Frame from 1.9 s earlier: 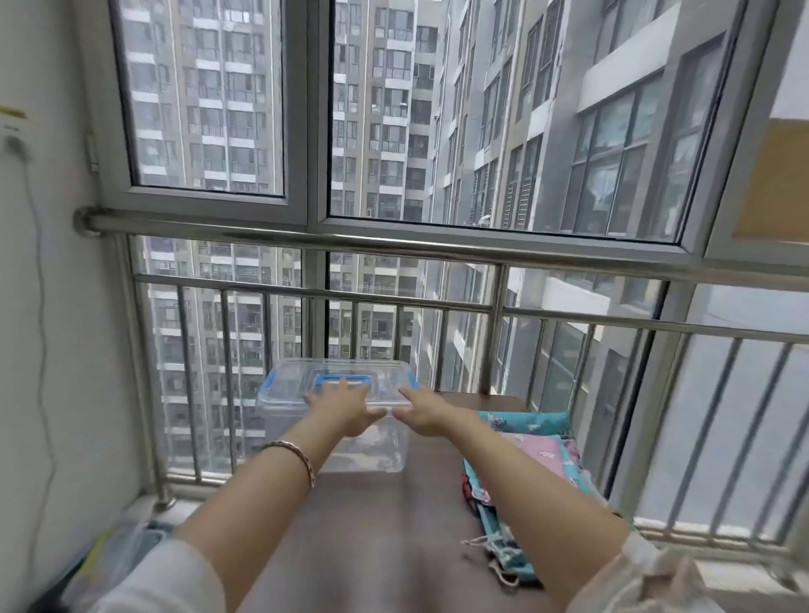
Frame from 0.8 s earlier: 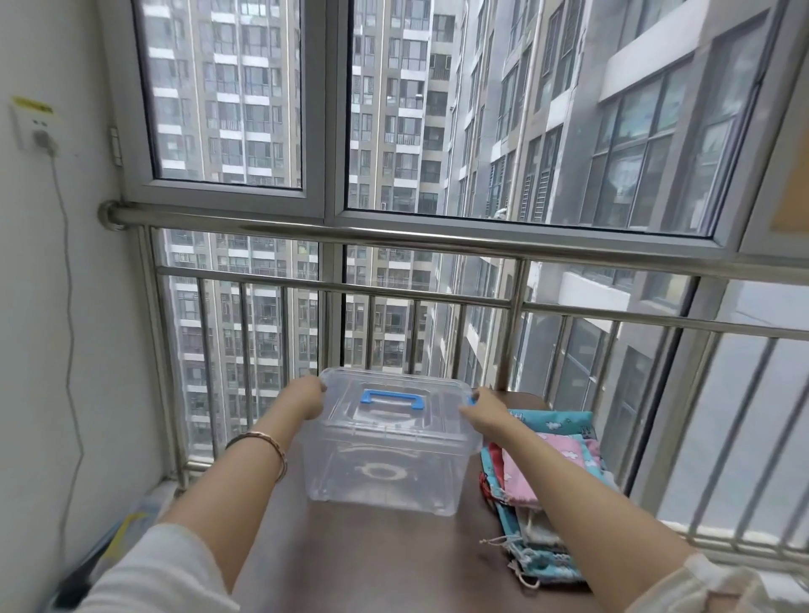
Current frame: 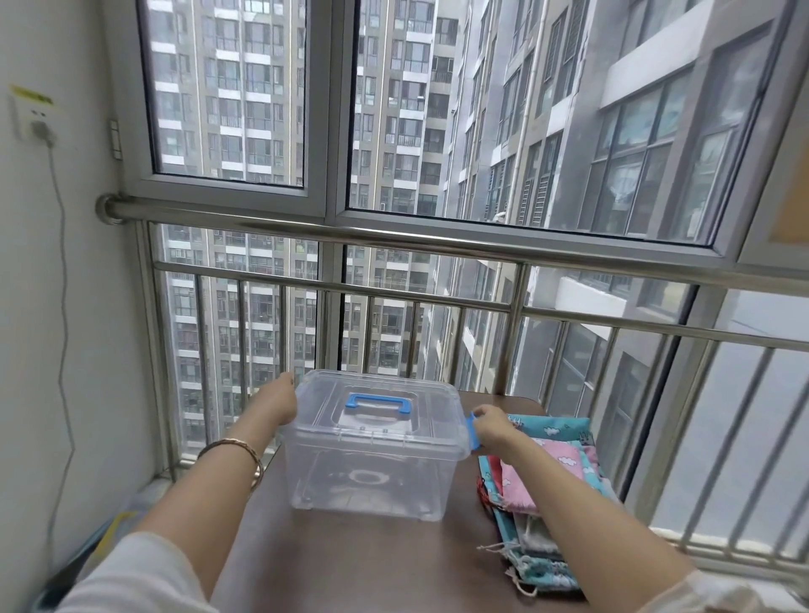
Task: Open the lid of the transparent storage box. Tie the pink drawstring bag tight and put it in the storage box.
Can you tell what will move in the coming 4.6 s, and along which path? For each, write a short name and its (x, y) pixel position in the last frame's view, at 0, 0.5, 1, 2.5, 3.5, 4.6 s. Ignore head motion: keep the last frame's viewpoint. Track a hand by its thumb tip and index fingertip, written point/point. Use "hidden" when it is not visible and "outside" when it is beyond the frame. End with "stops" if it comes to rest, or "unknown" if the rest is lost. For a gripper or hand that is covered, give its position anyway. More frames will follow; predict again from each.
transparent lid with blue handle: (377, 408) (378, 409) (389, 355) (387, 416) stops
left hand: (279, 401)/(289, 382) (297, 393)/(292, 389) (304, 313)/(319, 339) (299, 337)/(287, 343) (305, 342)/(310, 352) (511, 488)/(521, 489)
right hand: (476, 432)/(471, 421) (447, 464)/(438, 412) (458, 347)/(457, 351) (461, 354)/(457, 373) (495, 381)/(481, 400) (595, 512)/(581, 512)

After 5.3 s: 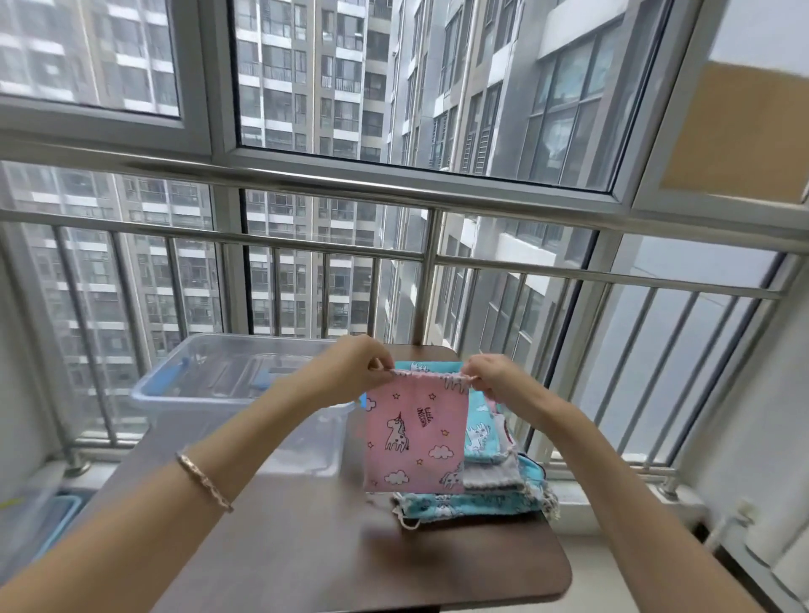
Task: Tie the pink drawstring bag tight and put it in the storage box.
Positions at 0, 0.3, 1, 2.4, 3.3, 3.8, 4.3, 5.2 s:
pink unicorn drawstring bag: (416, 432) (385, 450) (332, 467) (338, 479) (340, 481) (342, 480) (340, 481) (351, 487)
left hand: (393, 372)/(392, 374) (349, 408)/(349, 403) (281, 383)/(280, 397) (350, 375)/(357, 394) (341, 419)/(329, 422) (349, 396)/(344, 405) (356, 396)/(357, 411) (354, 399)/(356, 395)
right hand: (458, 373)/(465, 394) (414, 384)/(438, 404) (426, 372)/(421, 386) (351, 392)/(343, 403) (359, 415)/(341, 400) (356, 415)/(346, 391) (337, 403)/(336, 388) (355, 420)/(349, 437)

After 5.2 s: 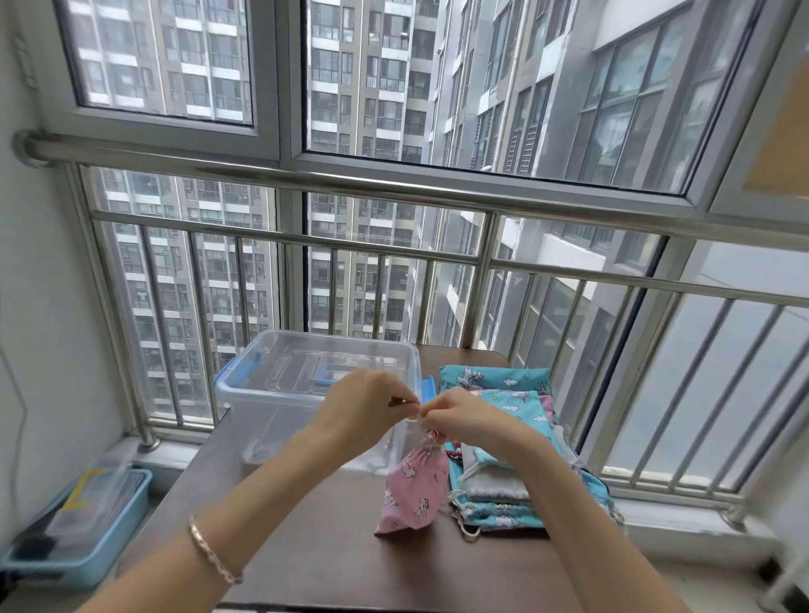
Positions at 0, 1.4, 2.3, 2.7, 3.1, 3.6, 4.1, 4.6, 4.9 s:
left hand: (424, 403)/(425, 398) (405, 406)/(401, 429) (428, 410)/(430, 421) (428, 403)/(424, 414) (426, 402)/(423, 415) (401, 401)/(402, 410) (420, 408)/(422, 410) (437, 409)/(446, 384) (433, 405)/(451, 368)
right hand: (423, 423)/(418, 439) (424, 395)/(423, 410) (427, 416)/(420, 414) (426, 410)/(432, 388) (422, 406)/(423, 411) (434, 434)/(440, 441) (421, 409)/(418, 415) (424, 414)/(417, 424) (432, 424)/(420, 430)

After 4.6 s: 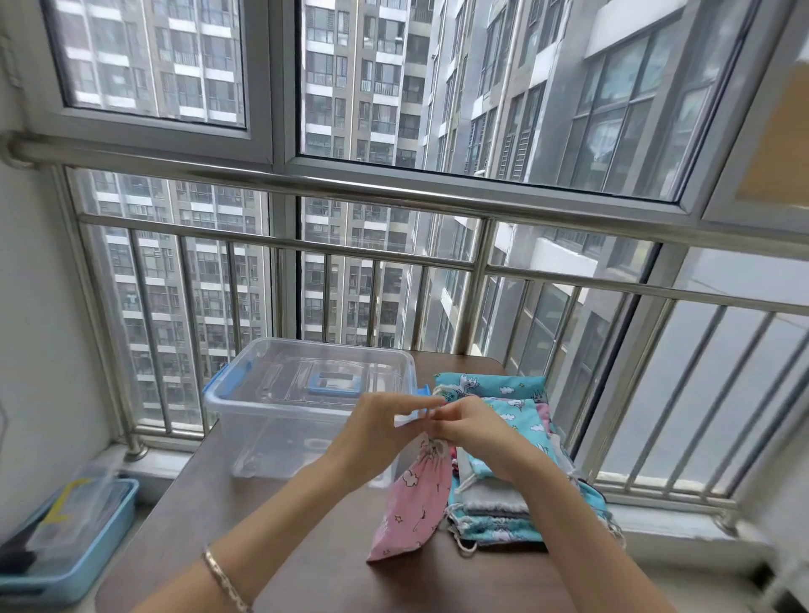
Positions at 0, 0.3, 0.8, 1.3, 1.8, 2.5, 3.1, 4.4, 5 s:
pink unicorn drawstring bag: (415, 502) (412, 502) (410, 504) (410, 505) (410, 506) (408, 506) (405, 508) (399, 419) (323, 363)
left hand: (433, 422)/(443, 396) (429, 417)/(448, 379) (430, 421)/(401, 421) (421, 418)/(419, 424) (425, 428)/(412, 421) (426, 434)/(420, 422) (416, 424)/(416, 440) (393, 411)/(426, 478) (330, 373)/(301, 381)
right hand: (420, 426)/(413, 437) (428, 436)/(416, 442) (425, 440)/(436, 420) (423, 432)/(428, 425) (424, 444)/(426, 421) (412, 431)/(413, 441) (420, 427)/(425, 428) (421, 344)/(410, 323) (382, 380)/(373, 375)

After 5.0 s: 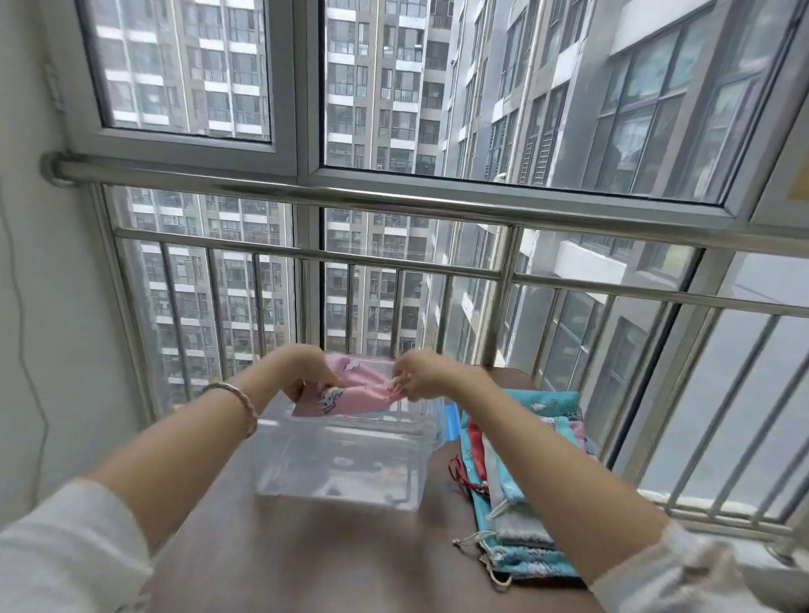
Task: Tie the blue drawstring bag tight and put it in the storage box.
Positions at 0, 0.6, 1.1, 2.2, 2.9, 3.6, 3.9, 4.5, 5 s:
pink unicorn drawstring bag: (350, 389) (369, 451) (375, 549) stops
small blue unicorn drawstring bag: (521, 465) (521, 465) (562, 483) (571, 454) (402, 521) (421, 548) (418, 549) (443, 551) (440, 536)
left hand: (355, 390)/(326, 396) (360, 420)/(330, 421) (502, 438)/(511, 433) (490, 361)/(492, 379) (346, 429)/(351, 444) (398, 409)/(414, 407) (427, 420)/(437, 389) (441, 439)/(430, 464) (426, 440)/(419, 456)
right hand: (408, 397)/(399, 392) (397, 415)/(392, 421) (520, 427)/(513, 441) (589, 380)/(578, 383) (481, 456)/(479, 465) (428, 420)/(416, 404) (404, 433)/(395, 444) (426, 421)/(429, 417) (437, 451)/(432, 433)

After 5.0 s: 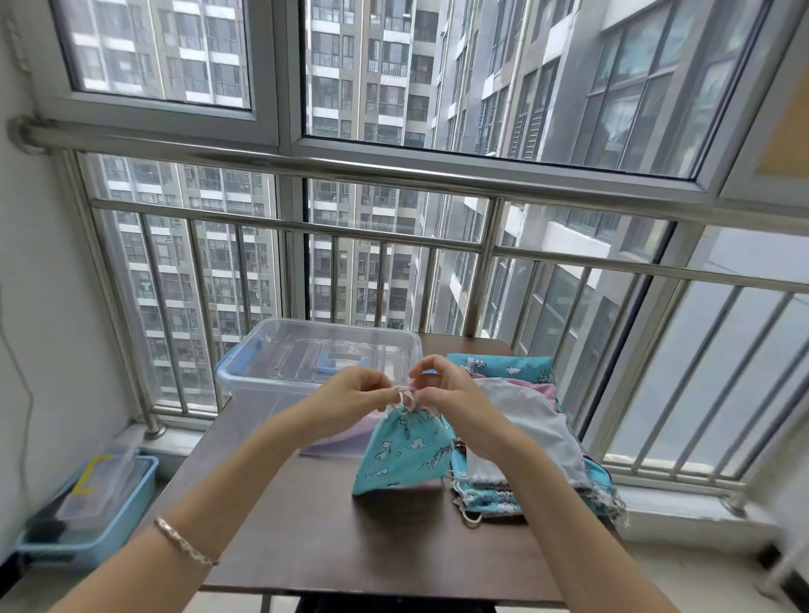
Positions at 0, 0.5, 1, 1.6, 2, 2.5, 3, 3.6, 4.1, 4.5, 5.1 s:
small blue unicorn drawstring bag: (406, 451) (401, 481) (393, 462) (414, 484) (408, 478) (402, 464) (404, 455) (396, 472) (402, 489) (410, 497) (408, 487)
left hand: (402, 392)/(396, 407) (407, 389)/(405, 407) (402, 398)/(404, 412) (414, 406)/(420, 399) (434, 392)/(439, 377) (407, 413)/(411, 405) (385, 417)/(390, 416) (418, 420)/(424, 420) (419, 416)/(418, 417) (417, 414)/(416, 422) (417, 405)/(416, 413)
right hand: (413, 402)/(408, 385) (400, 385)/(391, 387) (446, 366)/(434, 380) (447, 421)/(425, 424) (420, 410)/(423, 423) (428, 398)/(424, 413) (419, 394)/(420, 418) (411, 400)/(408, 405) (420, 428)/(434, 410) (422, 414)/(415, 412) (422, 412)/(438, 399)

